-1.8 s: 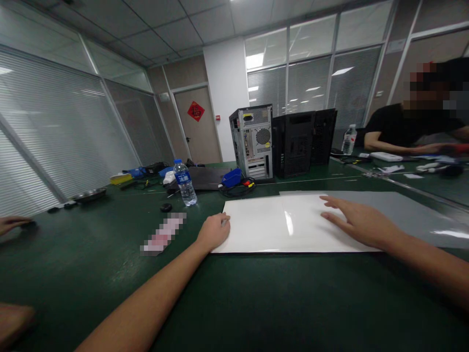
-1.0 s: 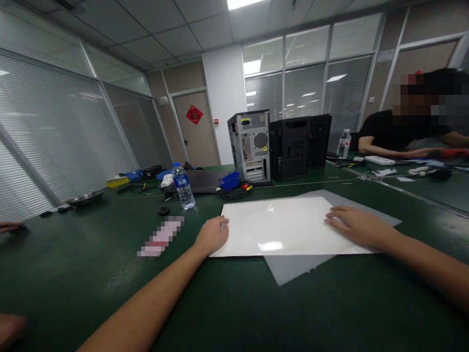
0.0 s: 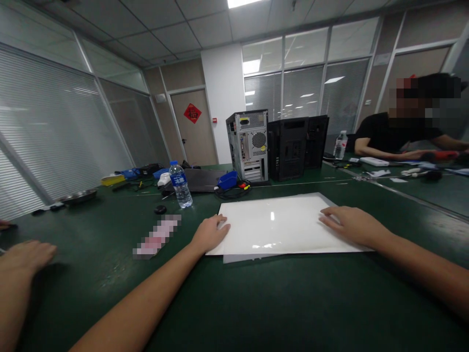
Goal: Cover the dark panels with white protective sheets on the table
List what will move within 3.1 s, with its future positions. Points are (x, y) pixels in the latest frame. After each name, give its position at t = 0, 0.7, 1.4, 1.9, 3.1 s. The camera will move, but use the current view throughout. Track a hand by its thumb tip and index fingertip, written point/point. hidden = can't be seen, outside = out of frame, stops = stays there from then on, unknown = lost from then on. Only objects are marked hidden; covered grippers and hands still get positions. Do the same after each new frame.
glossy translucent film sheet: (282, 226) (277, 226) (278, 226) (279, 227) (274, 221)
right hand: (321, 219)/(321, 214) (325, 214)/(326, 213) (329, 217)/(332, 217) (325, 230)/(312, 212) (325, 220)/(327, 216)

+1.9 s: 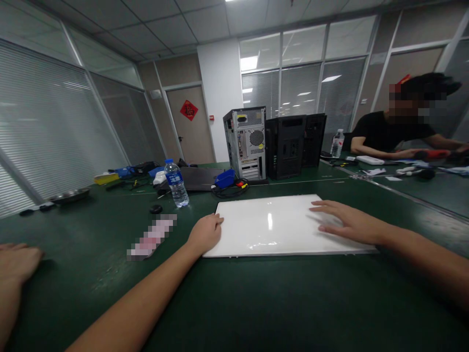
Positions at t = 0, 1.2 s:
right hand: (323, 228)/(310, 210) (323, 218)/(324, 215)

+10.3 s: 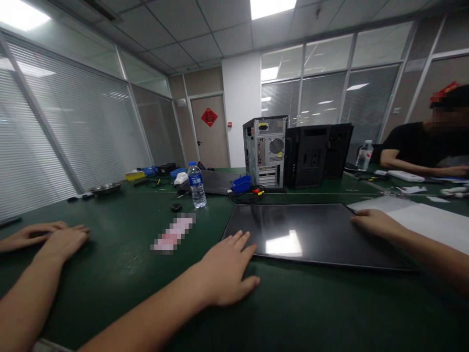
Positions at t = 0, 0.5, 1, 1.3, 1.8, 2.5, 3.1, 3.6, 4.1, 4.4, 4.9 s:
glossy translucent film sheet: (421, 222) (421, 222) (426, 221) (394, 219) (352, 240) (309, 236) (299, 235) stops
frosted translucent film sheet: hidden hidden hidden hidden (440, 228) (440, 228) (440, 228) (440, 228) (440, 228) (429, 228) (441, 232)
left hand: (259, 282)/(258, 245) (248, 238)/(241, 222) (243, 235)/(242, 225) (242, 235)/(242, 225) (244, 237)/(239, 219) (246, 243)/(246, 225) (241, 230)/(241, 230) (237, 234)/(240, 225) stops

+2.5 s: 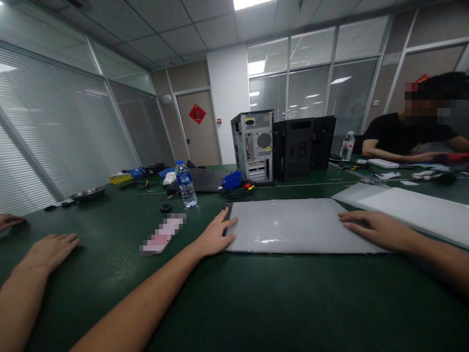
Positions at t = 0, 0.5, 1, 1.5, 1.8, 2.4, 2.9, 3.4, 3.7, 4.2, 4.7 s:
glossy translucent film sheet: (295, 225) (285, 225) (286, 225) (286, 225) (286, 225) (286, 225) hidden hidden hidden hidden hidden
frosted translucent film sheet: (414, 210) (414, 210) (414, 210) (414, 210) (397, 209) (406, 211) (321, 220) (285, 224) stops
left hand: (236, 237)/(237, 220) (231, 225)/(232, 225) (227, 229)/(231, 220) (227, 229)/(232, 220) (227, 228)/(232, 220) (228, 228)/(232, 220) (228, 228)/(231, 220) (229, 227)/(231, 219) (230, 227)/(230, 218) (221, 229)/(229, 217) (225, 224)/(228, 214)
right hand: (348, 224)/(340, 219) (388, 212)/(394, 205) (392, 210)/(395, 203) unknown

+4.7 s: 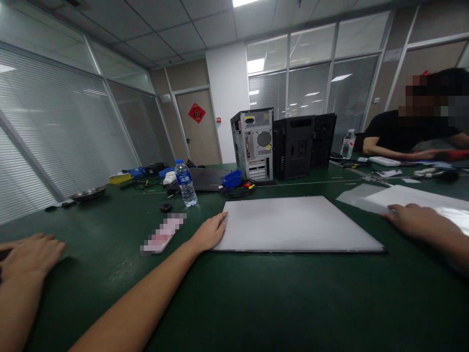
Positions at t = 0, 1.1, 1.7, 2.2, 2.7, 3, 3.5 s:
glossy translucent film sheet: (414, 210) (348, 226) (288, 225) stops
opaque white sheet: (427, 210) (427, 210) (427, 210) (427, 210) (433, 214) (400, 224) (324, 224)
right hand: (382, 211)/(389, 208) (346, 218)/(350, 212) (342, 221)/(337, 210) unknown

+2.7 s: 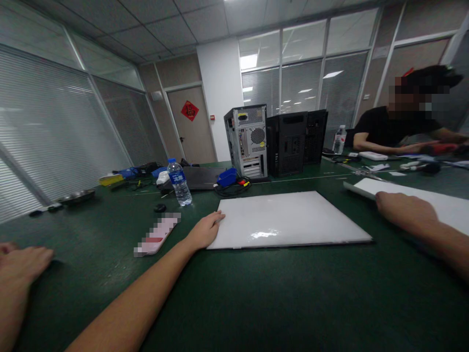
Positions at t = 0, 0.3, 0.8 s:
opaque white sheet: (414, 203) (381, 214) (313, 219)
right hand: (374, 201)/(381, 206) (345, 196)/(344, 198) (346, 205)/(351, 200)

